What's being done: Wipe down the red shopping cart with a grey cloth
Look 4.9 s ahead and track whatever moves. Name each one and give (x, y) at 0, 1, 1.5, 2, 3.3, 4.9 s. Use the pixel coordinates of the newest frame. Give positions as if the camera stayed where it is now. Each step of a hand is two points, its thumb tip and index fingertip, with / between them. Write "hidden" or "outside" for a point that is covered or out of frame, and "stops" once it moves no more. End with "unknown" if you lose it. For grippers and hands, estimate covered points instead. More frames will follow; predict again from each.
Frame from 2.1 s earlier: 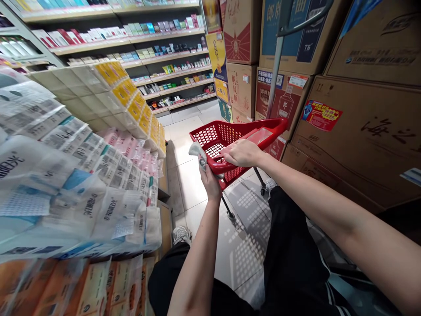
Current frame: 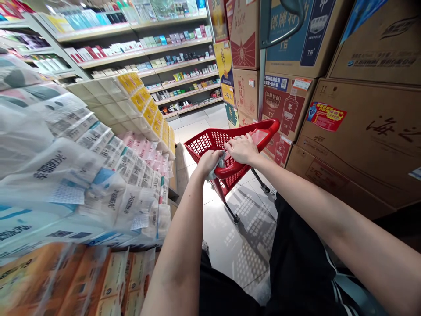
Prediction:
red shopping cart: (230, 156) (233, 154) (235, 155) (233, 154) (216, 167) (212, 167)
grey cloth: hidden (228, 164) (236, 163) (237, 156) hidden (234, 138)
right hand: (226, 143)/(231, 147) (247, 137)/(256, 132) (253, 141)/(260, 133) (253, 137)/(256, 135) (245, 137)/(250, 127) (243, 138)/(242, 130)

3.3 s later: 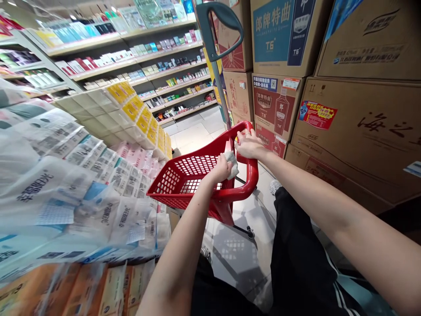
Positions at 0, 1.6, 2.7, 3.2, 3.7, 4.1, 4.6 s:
grey cloth: hidden (225, 144) (224, 168) (217, 171) (207, 174) (198, 177) (196, 182)
right hand: (235, 143)/(239, 132) (233, 144)/(232, 136) (230, 142)/(231, 136) (234, 141)/(234, 135) stops

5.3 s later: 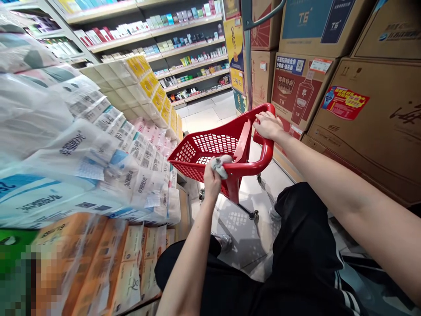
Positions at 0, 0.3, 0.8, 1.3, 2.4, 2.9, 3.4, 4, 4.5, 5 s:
red shopping cart: (222, 152) (220, 152) (221, 151) (227, 149) (226, 146) (225, 147) (225, 144) (230, 141) (234, 141) (238, 141)
grey cloth: (220, 165) (225, 168) (220, 159) (224, 160) (215, 161) (212, 163) (208, 166) (227, 164) (232, 176) (220, 162)
left hand: (217, 167)/(218, 159) (224, 168)/(225, 161) (217, 158)/(218, 151) (223, 159)/(224, 152) (214, 163)/(218, 157) unknown
right hand: (254, 120)/(256, 116) (250, 124)/(250, 124) (229, 153)/(242, 155) (243, 161)/(258, 160) (242, 158)/(256, 158) (241, 159)/(254, 159) (239, 159)/(251, 159) (242, 156)/(251, 156) (246, 158)/(254, 157) (248, 159)/(256, 158)

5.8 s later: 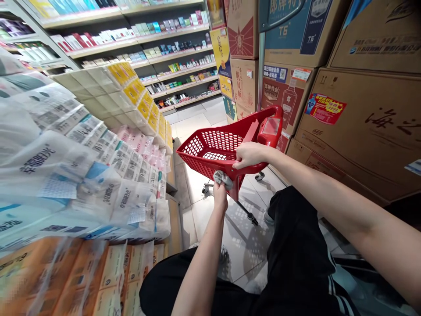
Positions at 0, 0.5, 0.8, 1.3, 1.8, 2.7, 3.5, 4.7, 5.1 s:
red shopping cart: (228, 149) (230, 148) (228, 149) (227, 150) (225, 150) (210, 156) (207, 156) (210, 155) (210, 155)
grey cloth: (223, 179) (223, 176) (223, 174) (223, 172) (221, 169) (219, 163) (202, 168) (216, 165) (224, 160)
left hand: (226, 180)/(225, 175) (224, 173)/(224, 169) (226, 173)/(221, 168) (227, 174)/(224, 168) (226, 170)/(224, 165) (218, 169)/(224, 159) (200, 170)/(205, 165) (215, 168)/(217, 159) (223, 160)/(225, 156)
right hand: (236, 167)/(244, 165) (238, 166)/(244, 164) (236, 165)/(243, 163) (237, 165)/(244, 163) (229, 158)/(238, 160) (229, 160)/(240, 158) (233, 158)/(244, 158) (237, 151)/(247, 152) (236, 151)/(246, 152)

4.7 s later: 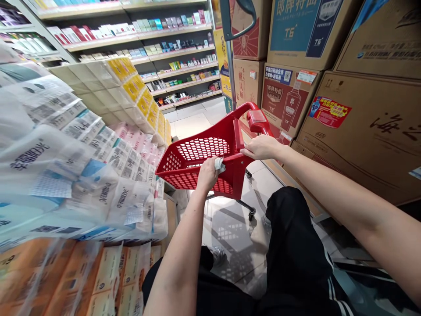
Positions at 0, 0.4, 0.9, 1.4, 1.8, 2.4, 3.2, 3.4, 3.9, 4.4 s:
grey cloth: (219, 165) (227, 161) (213, 166) (226, 162) (222, 162) (221, 161) (222, 168) (222, 167) (205, 172) (223, 163)
left hand: (218, 168)/(220, 159) (227, 160)/(229, 157) (212, 161)/(212, 163) (227, 165)/(224, 154) (238, 170)/(226, 156) (234, 166)/(229, 154) (221, 154)/(221, 163) (219, 158)/(221, 161) (206, 166)/(207, 162) (230, 175)/(220, 160)
right hand: (242, 152)/(252, 153) (242, 151)/(251, 153) (239, 151)/(248, 155) (240, 146)/(247, 151) (239, 148)/(246, 153) (240, 149)/(247, 154) (239, 156)/(242, 155) stops

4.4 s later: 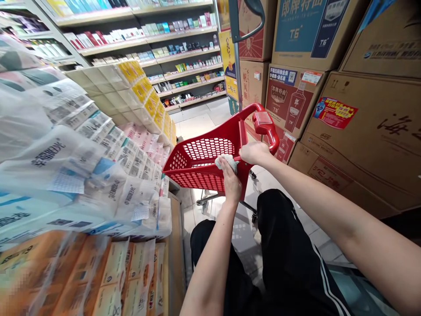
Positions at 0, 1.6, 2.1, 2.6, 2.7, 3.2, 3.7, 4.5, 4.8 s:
grey cloth: (226, 162) (212, 169) (221, 167) (225, 166) (232, 166) (237, 169) (241, 173) (240, 182) (242, 182)
left hand: (233, 175)/(224, 159) (217, 171)/(204, 167) (228, 171)/(217, 164) (236, 171)/(224, 163) (240, 172)/(229, 164) (243, 176)/(235, 169) (244, 178)/(238, 170) (241, 186)/(242, 181) (243, 185)/(243, 179)

